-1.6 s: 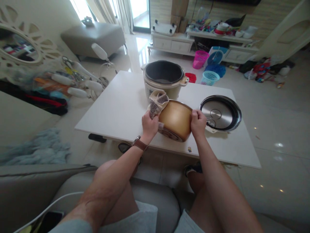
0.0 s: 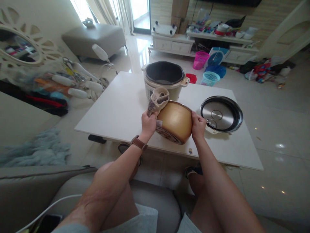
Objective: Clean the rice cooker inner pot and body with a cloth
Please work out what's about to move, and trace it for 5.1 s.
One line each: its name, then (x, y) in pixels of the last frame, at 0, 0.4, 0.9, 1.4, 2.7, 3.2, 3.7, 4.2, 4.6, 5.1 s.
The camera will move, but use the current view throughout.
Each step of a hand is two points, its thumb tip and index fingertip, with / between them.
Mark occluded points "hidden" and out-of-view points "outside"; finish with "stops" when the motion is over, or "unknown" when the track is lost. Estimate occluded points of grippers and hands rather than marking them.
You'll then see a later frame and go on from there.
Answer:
beige patterned cloth: (158, 102) (152, 108) (168, 106) (150, 108) (157, 102) (150, 108) (154, 102) (161, 103) (156, 103) (151, 107)
left hand: (157, 111)/(158, 111) (153, 109)/(153, 111) (167, 121)/(170, 108) (152, 110)/(152, 110) (156, 111)/(157, 112) (152, 109)/(152, 109) (157, 111)/(156, 111) (161, 115)/(163, 110) (158, 110)/(158, 112) (153, 109)/(153, 110)
right hand: (193, 111)/(195, 122) (193, 111)/(195, 122) (191, 112)/(193, 123) (192, 112)/(193, 122) (190, 111)/(192, 121) (193, 113)/(192, 122) (191, 112)/(188, 115) (189, 111)/(193, 120) stops

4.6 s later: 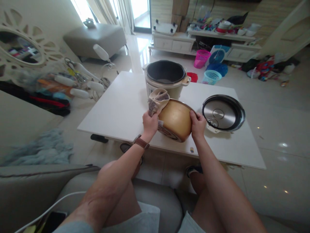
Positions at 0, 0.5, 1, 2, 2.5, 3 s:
gold inner pot: (175, 120) (174, 120) (175, 120) (174, 119) (179, 125) (172, 121)
beige patterned cloth: (158, 102) (152, 106) (159, 102) (152, 106) (169, 107) (143, 105)
left hand: (159, 109)/(159, 111) (154, 109)/(154, 109) (159, 110)/(159, 111) (153, 109)/(154, 108) (173, 124)/(171, 119) (143, 105)/(143, 105)

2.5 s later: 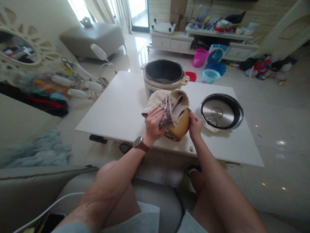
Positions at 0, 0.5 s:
gold inner pot: (178, 124) (171, 120)
beige patterned cloth: (168, 106) (141, 105)
left hand: (172, 123)/(170, 118) (141, 105)/(141, 105)

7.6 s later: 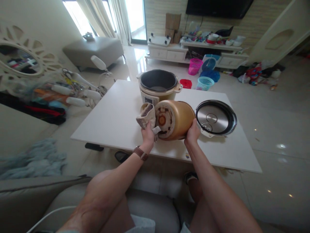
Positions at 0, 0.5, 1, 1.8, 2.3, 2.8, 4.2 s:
gold inner pot: (175, 120) (169, 123) (169, 126) (172, 129) (168, 126) (167, 125) (172, 124)
beige patterned cloth: (147, 116) (148, 104) (159, 108) (163, 112) (151, 106) hidden (157, 110)
left hand: (150, 121)/(150, 120) (150, 113)/(150, 111) (155, 117)/(155, 113) (159, 121)/(159, 116) (149, 114)/(149, 111) unknown
right hand: (195, 118)/(188, 123) (185, 115)/(185, 128) (184, 116)/(185, 128) (186, 118)/(188, 129) (185, 118)/(188, 129) (185, 116)/(187, 127) (184, 119)/(187, 116)

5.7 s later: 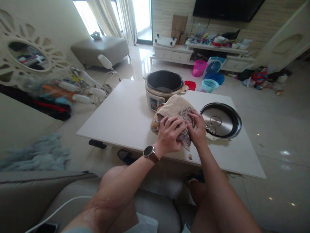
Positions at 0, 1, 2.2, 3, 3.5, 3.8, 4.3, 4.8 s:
gold inner pot: (167, 122) (172, 125) (167, 126) (170, 125) (165, 130) (167, 126) (171, 125) (171, 125)
beige patterned cloth: (178, 115) (184, 115) (179, 115) (192, 112) (174, 116) (185, 111) (191, 111) (189, 111)
left hand: (180, 138)/(188, 126) (164, 111)/(159, 120) (156, 108)/(153, 119) (153, 110)/(150, 117) (160, 111)/(157, 119) (162, 110)/(154, 119) (161, 110)/(154, 120) (158, 109)/(155, 118)
right hand: (187, 121)/(187, 115) (180, 130)/(189, 111) (180, 127)/(179, 120) (191, 118)/(191, 118) (176, 133)/(174, 120) (185, 121)/(185, 120) (190, 120)/(189, 119) (189, 119)/(189, 119)

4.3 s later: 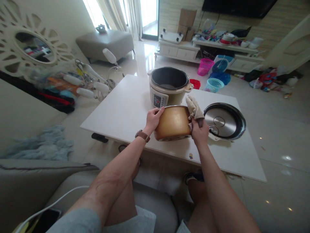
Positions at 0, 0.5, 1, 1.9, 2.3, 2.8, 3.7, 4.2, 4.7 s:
beige patterned cloth: (195, 110) (192, 109) (194, 112) (191, 109) (198, 111) (192, 111) (196, 113) (192, 110) (182, 111)
left hand: (164, 107)/(157, 117) (161, 106)/(157, 115) stops
right hand: (192, 118)/(191, 118) (192, 118)/(191, 117) (193, 117)/(191, 118) (191, 119)/(191, 117) (196, 117)/(196, 117) (190, 118)/(189, 119) (196, 118)/(194, 118) (191, 118)/(190, 118) (181, 124)/(181, 113)

